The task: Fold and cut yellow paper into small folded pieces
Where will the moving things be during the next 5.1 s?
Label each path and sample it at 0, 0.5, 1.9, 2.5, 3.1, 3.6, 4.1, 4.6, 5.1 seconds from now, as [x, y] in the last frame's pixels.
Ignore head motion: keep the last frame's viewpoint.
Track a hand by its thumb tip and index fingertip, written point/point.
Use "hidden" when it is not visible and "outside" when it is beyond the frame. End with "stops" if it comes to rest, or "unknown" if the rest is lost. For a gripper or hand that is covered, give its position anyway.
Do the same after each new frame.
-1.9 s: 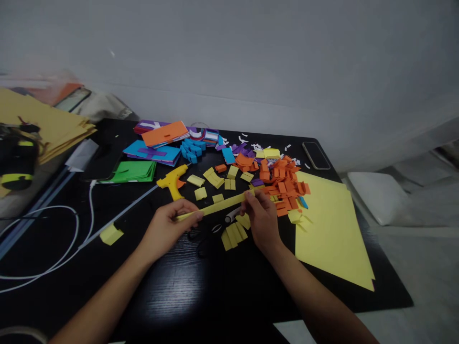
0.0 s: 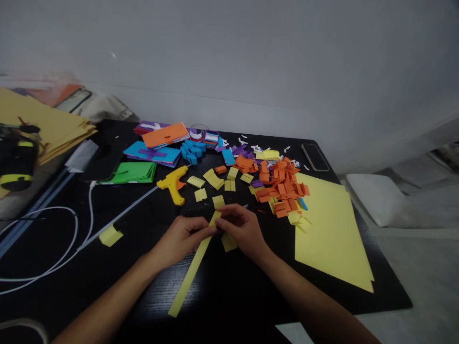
long yellow paper strip: [196, 261] [200, 263] [228, 276] [227, 278] [231, 276] [229, 277] [233, 275] [232, 275] [230, 251]
left hand: [216, 227]/[204, 244] [215, 228]/[205, 246] [211, 230]/[212, 231] [209, 228]/[212, 229] [207, 226]/[212, 226] [208, 227]/[212, 228] [208, 228]/[213, 229] [210, 224]/[207, 232] [200, 214]/[199, 223]
right hand: [215, 221]/[216, 212] [216, 219]/[218, 211] [211, 230]/[217, 220] [210, 234]/[217, 223] [213, 229]/[214, 226] [211, 232]/[218, 222] [211, 230]/[218, 221] [210, 232]/[221, 222] [212, 224]/[205, 234]

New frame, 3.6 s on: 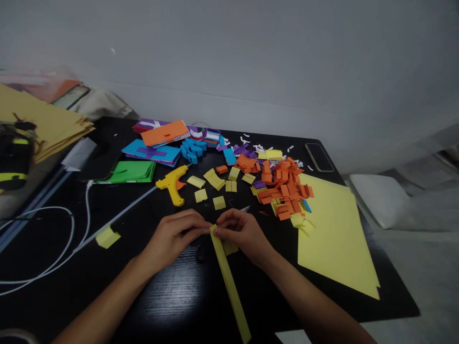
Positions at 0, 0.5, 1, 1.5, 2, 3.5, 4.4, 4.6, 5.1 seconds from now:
long yellow paper strip: [229, 283] [233, 280] [233, 281] [230, 255] [229, 253] [216, 245] [212, 240] [212, 239] [222, 256]
left hand: [208, 229]/[212, 230] [208, 230]/[213, 231] [210, 226]/[207, 234] [200, 216]/[199, 225] [205, 221]/[205, 222] [209, 222]/[204, 236] [208, 224]/[205, 234] [203, 217]/[198, 227] [202, 216]/[200, 224]
right hand: [211, 235]/[218, 224] [211, 232]/[219, 223] [210, 234]/[221, 224] [213, 226]/[205, 236] [207, 229]/[206, 241] [210, 228]/[199, 247] stops

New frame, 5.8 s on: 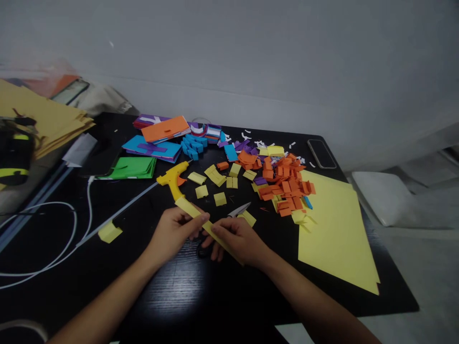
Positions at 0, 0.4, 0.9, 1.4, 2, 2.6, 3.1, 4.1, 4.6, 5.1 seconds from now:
long yellow paper strip: [210, 229] [201, 220] [197, 218] [187, 211] [179, 205] [181, 207] [199, 228] [209, 225] [210, 225] [211, 237]
left hand: [209, 216]/[206, 222] [209, 218]/[207, 222] [209, 220]/[206, 227] [207, 217]/[205, 222] [202, 210]/[200, 214] [162, 185]/[161, 197] [177, 194]/[174, 204] [202, 211]/[205, 207] [206, 216]/[200, 221] [214, 218]/[208, 223]
right hand: [209, 226]/[203, 239] [208, 228]/[206, 241] [208, 227]/[206, 240] [209, 225]/[206, 238] [211, 222]/[208, 231] [211, 223]/[209, 234] [205, 236]/[201, 244] [210, 225]/[205, 234] [206, 233]/[204, 222] [204, 235]/[210, 230]

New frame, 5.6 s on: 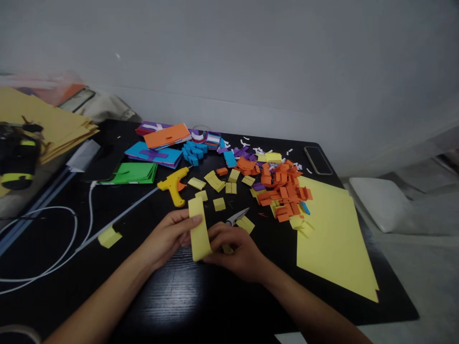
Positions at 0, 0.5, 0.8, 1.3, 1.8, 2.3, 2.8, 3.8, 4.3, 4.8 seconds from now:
long yellow paper strip: [199, 231] [206, 224] [201, 213] [209, 214] [209, 217] [205, 215] [204, 220] [201, 221] [208, 231] [213, 236]
left hand: [205, 216]/[199, 231] [213, 220]/[216, 209] [206, 216]/[203, 202] [206, 218]/[206, 220] [206, 217]/[210, 213] [205, 216]/[210, 224] [203, 212]/[203, 219] [197, 210]/[195, 213] [206, 219]/[206, 210] [209, 220]/[208, 216]
right hand: [203, 259]/[209, 261] [217, 233]/[204, 239] [212, 242]/[207, 225] [211, 236]/[208, 239] [208, 240]/[209, 241] [207, 234]/[205, 235] [199, 248]/[200, 247] [203, 242]/[212, 255] [211, 232]/[214, 217] [213, 229]/[212, 217]

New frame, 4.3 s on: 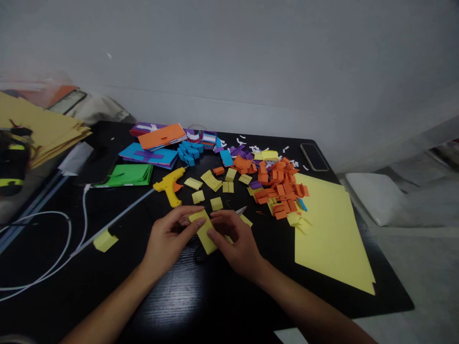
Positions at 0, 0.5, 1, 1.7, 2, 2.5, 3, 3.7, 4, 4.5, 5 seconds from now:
long yellow paper strip: [205, 231] [210, 236] [214, 241] [218, 241] [218, 241] [216, 239] [212, 236] [195, 220] [196, 219] [196, 218] [199, 222]
left hand: [203, 219]/[203, 211] [206, 221]/[205, 216] [208, 226]/[209, 225] [209, 226]/[210, 225] [208, 228]/[210, 227] [207, 226]/[206, 228] [204, 220]/[203, 225] [181, 206]/[180, 206] [181, 205]/[181, 206] [180, 204]/[179, 206] [187, 208]/[186, 210]
right hand: [208, 232]/[210, 216] [211, 229]/[209, 217] [211, 226]/[210, 226] [214, 225]/[214, 221] [215, 225]/[212, 224] [214, 228]/[208, 223] [213, 228]/[208, 222] [212, 228]/[216, 227] [213, 225]/[217, 224] [215, 222]/[221, 220] [210, 224]/[211, 228]

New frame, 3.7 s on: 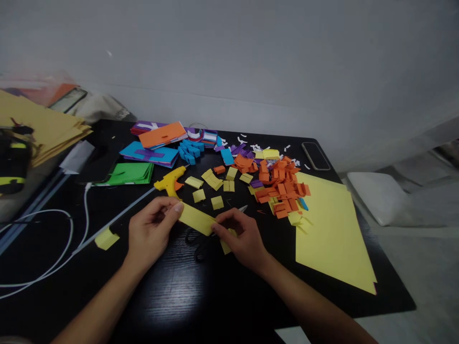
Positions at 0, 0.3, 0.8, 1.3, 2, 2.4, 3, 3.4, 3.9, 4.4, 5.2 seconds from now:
long yellow paper strip: [196, 219] [197, 218] [197, 217] [200, 221] [209, 214] [207, 208] [207, 209] [206, 210] [211, 215] [211, 215] [206, 231]
left hand: [182, 204]/[181, 205] [182, 204]/[181, 205] [180, 203]/[180, 205] [188, 207]/[187, 209] [193, 206]/[192, 210] [191, 202]/[190, 207] [191, 204]/[190, 207] [191, 204]/[189, 206] [195, 206]/[194, 211] [203, 214]/[197, 217] [209, 227]/[204, 237]
right hand: [212, 226]/[216, 226] [214, 223]/[218, 223] [216, 221]/[222, 219] [211, 222]/[212, 227] [220, 211]/[224, 206] [219, 221]/[224, 208] [224, 220]/[230, 205] [222, 209]/[223, 219] [219, 214]/[220, 211] [218, 214]/[222, 214] [219, 214]/[221, 219]

